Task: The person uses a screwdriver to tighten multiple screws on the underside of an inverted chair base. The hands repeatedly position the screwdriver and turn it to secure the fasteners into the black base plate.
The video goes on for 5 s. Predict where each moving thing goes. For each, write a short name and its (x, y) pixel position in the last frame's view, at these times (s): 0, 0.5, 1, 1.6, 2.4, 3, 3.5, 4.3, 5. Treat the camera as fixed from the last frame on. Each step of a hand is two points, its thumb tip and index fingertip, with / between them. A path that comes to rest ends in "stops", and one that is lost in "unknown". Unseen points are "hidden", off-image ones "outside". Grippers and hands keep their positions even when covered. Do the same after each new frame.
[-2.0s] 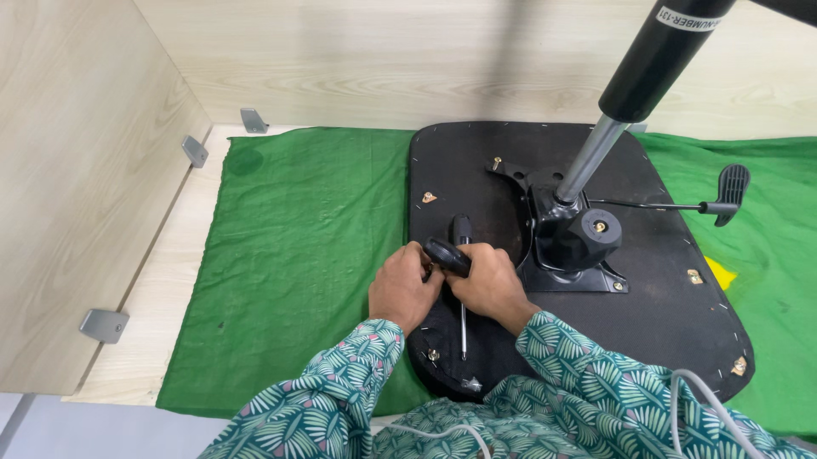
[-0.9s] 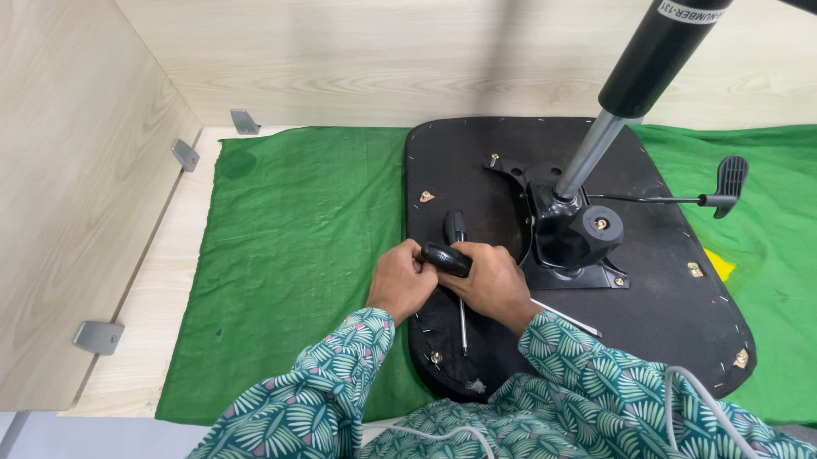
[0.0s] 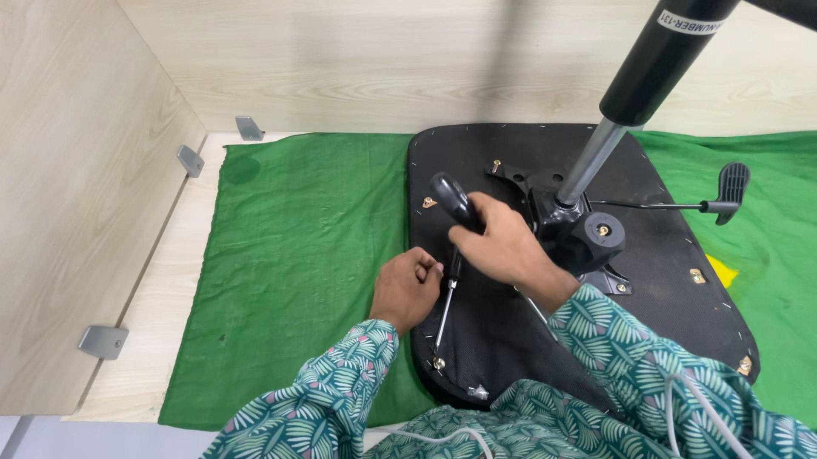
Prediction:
large black-handled screwdriver: (463, 214) (470, 169) (464, 180) (462, 179) (470, 180) (457, 186) (506, 150) (452, 255) (455, 254)
right hand: (457, 231)/(463, 216) (452, 173)/(475, 149) (446, 187)/(466, 167) (443, 185)/(460, 159) (454, 194)/(452, 166) (439, 205)/(451, 183) (486, 158)/(477, 148) (438, 270)/(448, 266) (441, 267)/(451, 270)

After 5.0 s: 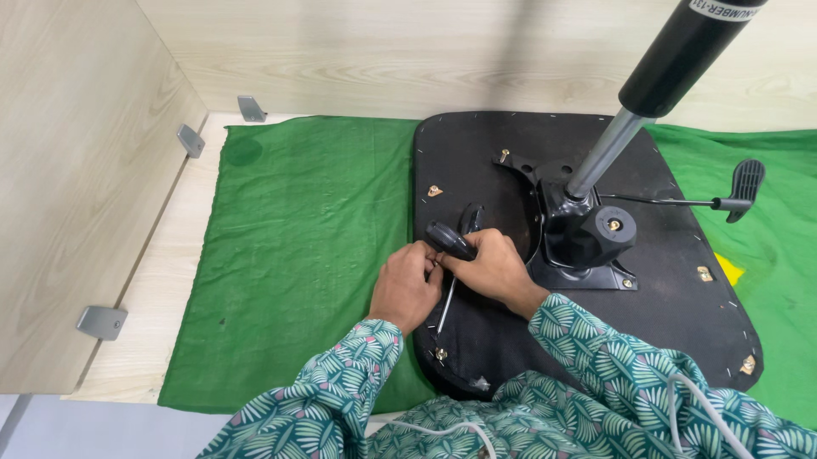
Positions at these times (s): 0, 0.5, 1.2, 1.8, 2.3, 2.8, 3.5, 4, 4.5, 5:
large black-handled screwdriver: (457, 245) (457, 246) (482, 146) (491, 160) (471, 184) (454, 187) (462, 167) (519, 150) (454, 240) (461, 249)
right hand: (442, 258)/(453, 261) (446, 261)/(455, 266) (460, 140)/(474, 127) (462, 160)/(493, 147) (434, 190)/(475, 171) (435, 201)/(438, 185) (441, 184)/(456, 168) (494, 150)/(500, 138) (449, 255)/(454, 250) (448, 262)/(450, 255)

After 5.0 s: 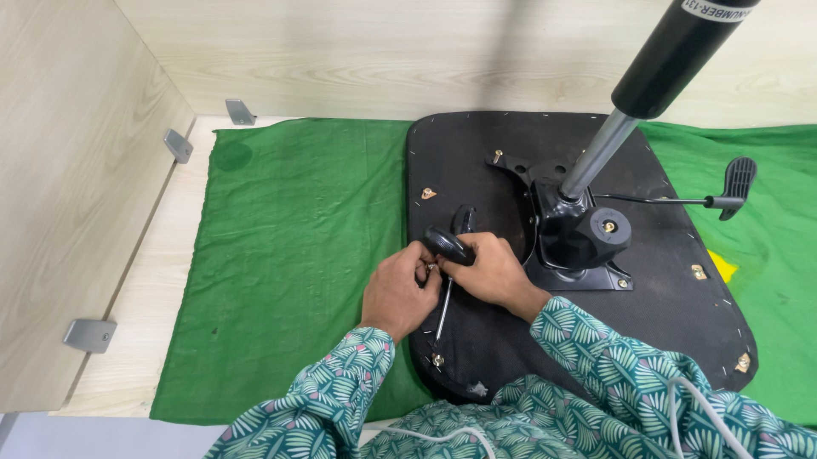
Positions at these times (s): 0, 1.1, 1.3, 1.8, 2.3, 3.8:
large black-handled screwdriver: (456, 250) (458, 247) (463, 240) (483, 166) (492, 159) (488, 180)
right hand: (443, 263)/(445, 256) (442, 260)/(446, 261) (448, 258)/(446, 248) (466, 163)/(468, 154) (470, 156)/(485, 148) (470, 199)/(468, 146)

